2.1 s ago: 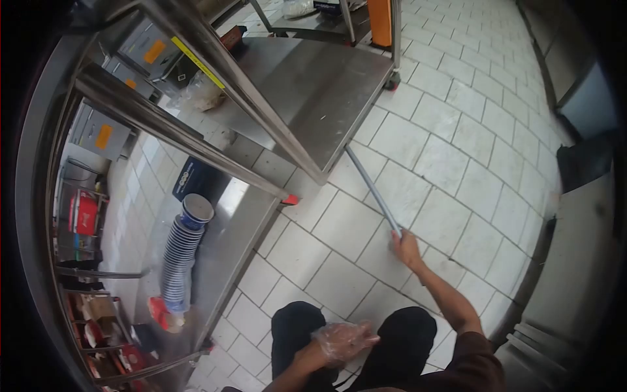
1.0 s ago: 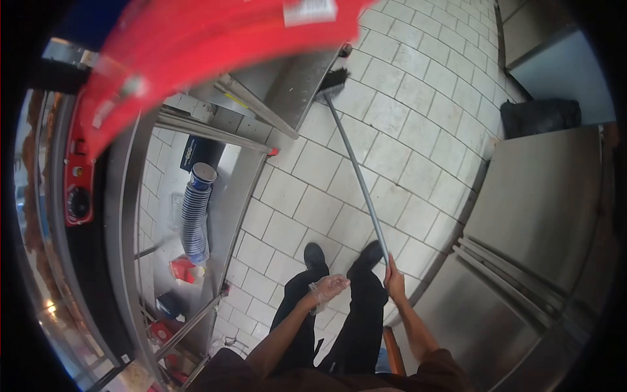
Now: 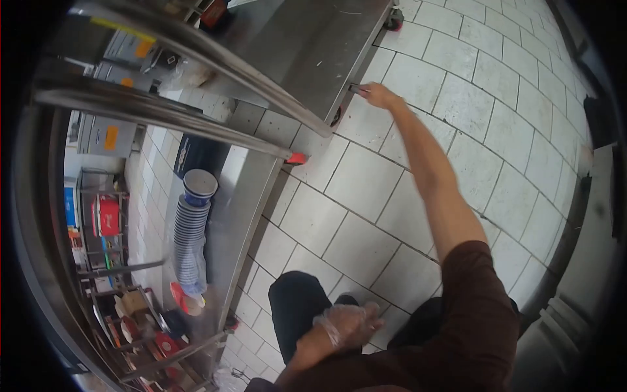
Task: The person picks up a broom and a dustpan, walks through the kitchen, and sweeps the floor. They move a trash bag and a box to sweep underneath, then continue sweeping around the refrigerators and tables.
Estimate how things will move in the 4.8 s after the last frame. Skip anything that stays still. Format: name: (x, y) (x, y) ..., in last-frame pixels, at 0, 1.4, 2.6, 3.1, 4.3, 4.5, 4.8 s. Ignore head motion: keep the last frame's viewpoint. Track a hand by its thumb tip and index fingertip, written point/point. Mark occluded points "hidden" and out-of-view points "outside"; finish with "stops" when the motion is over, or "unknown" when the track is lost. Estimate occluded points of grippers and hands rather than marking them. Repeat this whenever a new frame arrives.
broom with grey handle and black bristles: (356, 88) (388, 78) (389, 87) (487, 82) hidden hidden hidden
left hand: (383, 323)/(368, 317) (493, 355)/(478, 339) (489, 351)/(468, 331) (598, 276)/(561, 277) unknown
right hand: (364, 93)/(363, 90) (426, 86)/(426, 83) (443, 88)/(446, 86) unknown

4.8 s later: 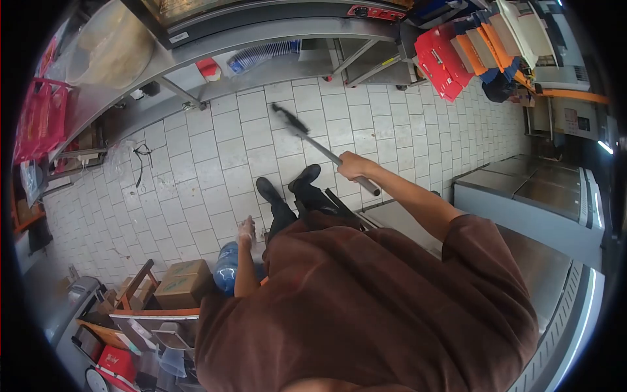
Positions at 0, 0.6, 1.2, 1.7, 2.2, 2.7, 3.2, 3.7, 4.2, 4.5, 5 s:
broom with grey handle and black bristles: (323, 150) (423, 145) (291, 173) (153, 184) (245, 205) (175, 237) (142, 233) (240, 217) (151, 237) (150, 258) (296, 237)
left hand: (250, 216)/(254, 223) (246, 212)/(249, 221) (254, 241)/(260, 247) (250, 261)/(258, 263) (253, 253)/(262, 254) (247, 259)/(256, 260) (219, 249)/(222, 250) (252, 231)/(255, 228) (318, 169)/(319, 162) (305, 197)/(305, 189) (327, 202)/(323, 200)
right hand: (343, 169)/(345, 169) (439, 176)/(439, 175) (315, 190)/(319, 192) (171, 172)/(174, 169) (289, 204)/(292, 206) (191, 232)/(193, 228) (154, 205)/(151, 198) (217, 197)/(218, 191) (126, 213)/(131, 212) (126, 229)/(128, 233) (267, 229)/(267, 223)

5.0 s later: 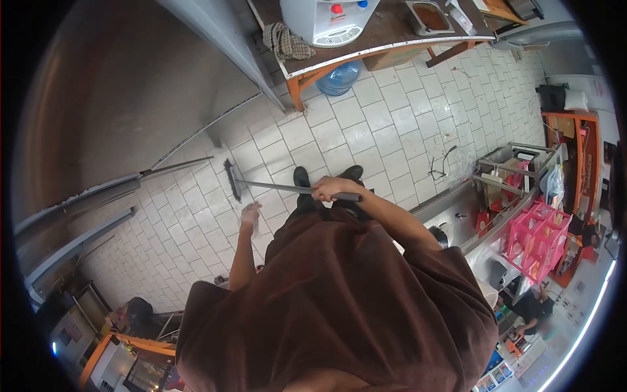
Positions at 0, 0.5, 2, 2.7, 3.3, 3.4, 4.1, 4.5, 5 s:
broom with grey handle and black bristles: (284, 188) (441, 127) (497, 78) (493, 82) (526, 91) (527, 96) (505, 112) (530, 102) (497, 159)
left hand: (258, 207)/(261, 206) (293, 197)/(294, 202) (483, 83)/(477, 84) (471, 89)/(468, 88) (515, 112)/(511, 108) (518, 119)/(513, 114) (483, 122)/(481, 122) (516, 116)/(513, 112) (453, 171)/(450, 168)
right hand: (316, 196)/(316, 197) (463, 153)/(461, 151) (528, 80)/(521, 83) (529, 85)/(525, 88) (565, 123)/(555, 121) (574, 139)/(564, 132) (539, 102)/(535, 106) (558, 111)/(550, 112) (546, 139)/(544, 139)

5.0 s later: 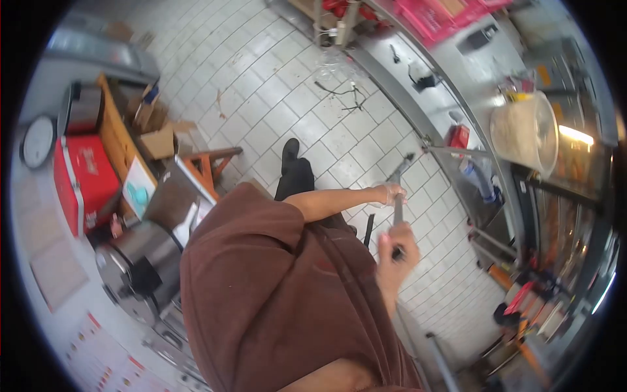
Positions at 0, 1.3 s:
broom with grey handle and black bristles: (398, 201) (383, 138)
left hand: (404, 200)/(399, 199) (368, 156)/(359, 151)
right hand: (383, 230)/(389, 241) (467, 242)/(425, 237)

